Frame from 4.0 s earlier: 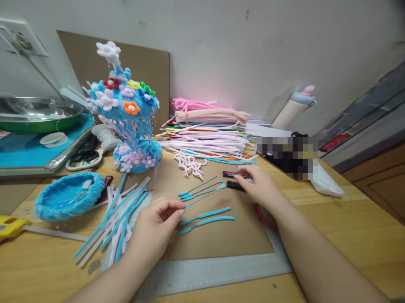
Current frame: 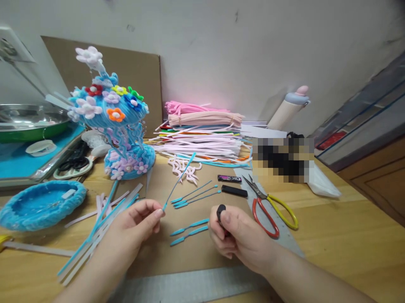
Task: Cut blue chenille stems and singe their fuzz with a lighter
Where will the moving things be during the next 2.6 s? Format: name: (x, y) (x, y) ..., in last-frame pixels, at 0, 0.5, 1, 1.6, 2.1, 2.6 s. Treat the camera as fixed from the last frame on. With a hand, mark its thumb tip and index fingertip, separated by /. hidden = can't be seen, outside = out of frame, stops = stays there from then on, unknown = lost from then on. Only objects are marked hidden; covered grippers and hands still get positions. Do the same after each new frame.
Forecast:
blue chenille stem with singed middle: (178, 181) (198, 197) (197, 195) (201, 201) stops
red and black lighter: (221, 216) (212, 204) (214, 203) (224, 197) stops
left hand: (165, 210)/(162, 214) (177, 222)/(174, 219) (167, 220)/(167, 219) (161, 228)/(167, 223) (165, 225)/(168, 221) (168, 225)/(168, 221)
right hand: (221, 211)/(220, 235) (214, 198)/(207, 214) (210, 202)/(215, 211) (220, 196)/(220, 205) (219, 198)/(220, 207) (218, 200)/(219, 208)

